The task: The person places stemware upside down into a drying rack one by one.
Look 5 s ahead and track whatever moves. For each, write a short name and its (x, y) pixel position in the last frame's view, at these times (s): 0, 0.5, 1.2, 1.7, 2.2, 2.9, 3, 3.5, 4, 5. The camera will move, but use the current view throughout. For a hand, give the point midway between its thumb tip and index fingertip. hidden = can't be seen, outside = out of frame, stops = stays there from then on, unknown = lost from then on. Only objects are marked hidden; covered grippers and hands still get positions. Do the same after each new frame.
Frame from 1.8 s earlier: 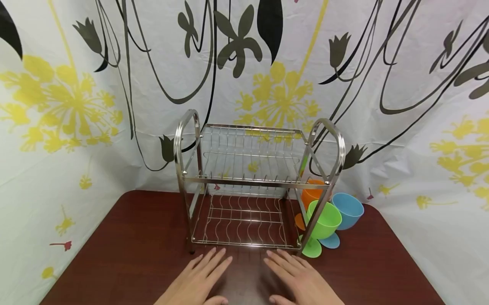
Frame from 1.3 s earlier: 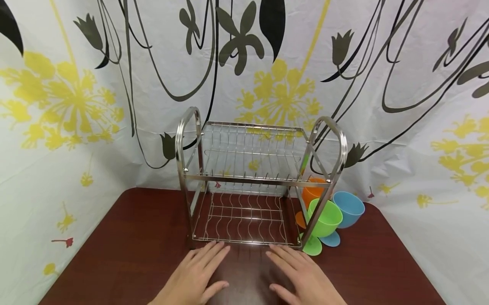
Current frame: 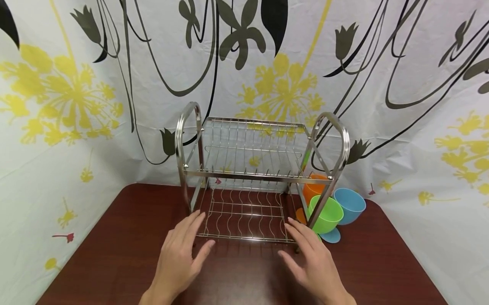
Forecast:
left hand: (212, 227) (201, 220) (194, 210) (191, 204) (192, 198) (194, 193) stops
right hand: (287, 239) (296, 231) (314, 223) (329, 220) (336, 220) (343, 222) (343, 222) (344, 221) (338, 219) (332, 216)

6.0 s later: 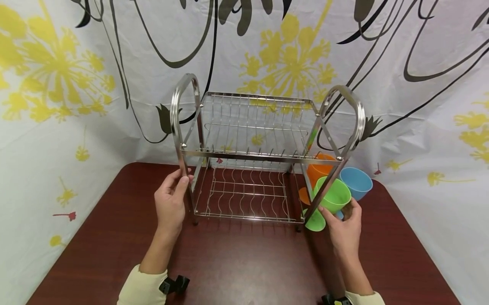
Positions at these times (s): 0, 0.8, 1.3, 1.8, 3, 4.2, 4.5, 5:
green plastic goblet: (329, 200) (338, 207) (340, 210) (337, 214) (316, 215) (291, 214) (285, 213) (281, 214)
right hand: (338, 200) (349, 207) (352, 212) (350, 217) (331, 217) (305, 212) (299, 210) (294, 211)

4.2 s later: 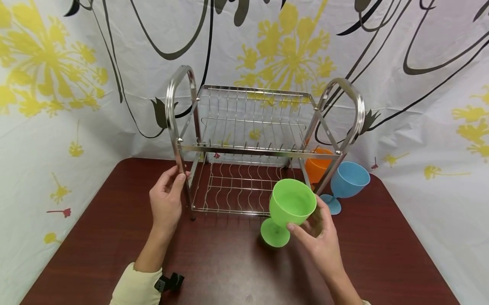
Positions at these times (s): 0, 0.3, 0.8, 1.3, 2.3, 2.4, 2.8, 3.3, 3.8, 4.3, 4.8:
green plastic goblet: (289, 209) (283, 208) (279, 209) (276, 209) (275, 211) (275, 210) (273, 209) (270, 208) (268, 205) stops
left hand: (188, 170) (188, 170) (188, 171) (187, 173) (186, 177) (186, 178) (180, 177) (184, 178) (199, 182) (210, 184) (218, 187)
right hand: (303, 208) (297, 205) (293, 206) (290, 206) (288, 208) (288, 208) (286, 208) (284, 206) (278, 207) (274, 208) (272, 208)

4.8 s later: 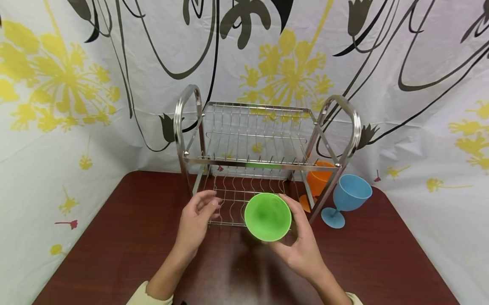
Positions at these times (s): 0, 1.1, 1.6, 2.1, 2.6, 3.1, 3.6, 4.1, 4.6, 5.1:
green plastic goblet: (267, 217) (260, 215) (254, 216) (253, 216) (251, 219) (251, 218) (249, 216) (247, 212) (246, 214) (248, 216)
left hand: (221, 197) (235, 204) (239, 208) (241, 210) (244, 211) (246, 212) (245, 213) (244, 212) (246, 213) (249, 217)
right hand: (275, 218) (271, 220) (268, 227) (266, 228) (267, 232) (268, 235) (267, 234) (257, 238) (256, 238) (259, 231)

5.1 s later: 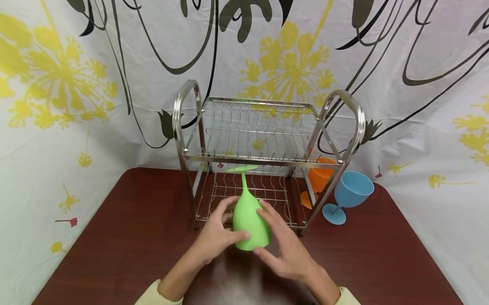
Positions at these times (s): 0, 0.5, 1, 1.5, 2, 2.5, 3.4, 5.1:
green plastic goblet: (249, 214) (252, 215) (255, 215) (256, 215) (259, 215) (266, 213) (276, 219) (299, 223)
left hand: (250, 215) (253, 218) (259, 222) (260, 222) (253, 223) (237, 215) (194, 194) (191, 184)
right hand: (260, 230) (263, 223) (263, 220) (264, 222) (267, 224) (270, 224) (277, 224) (302, 214)

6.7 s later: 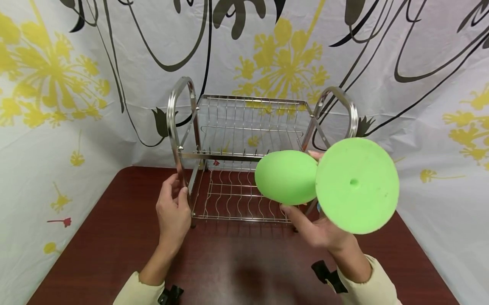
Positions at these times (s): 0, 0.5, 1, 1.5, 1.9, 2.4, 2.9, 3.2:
green plastic goblet: (311, 181) (316, 162) (317, 148) (319, 135) (316, 121) (313, 113) (309, 108) (308, 109)
right hand: (307, 181) (313, 169) (311, 156) (312, 145) (314, 132) (313, 124) (311, 116) (310, 114)

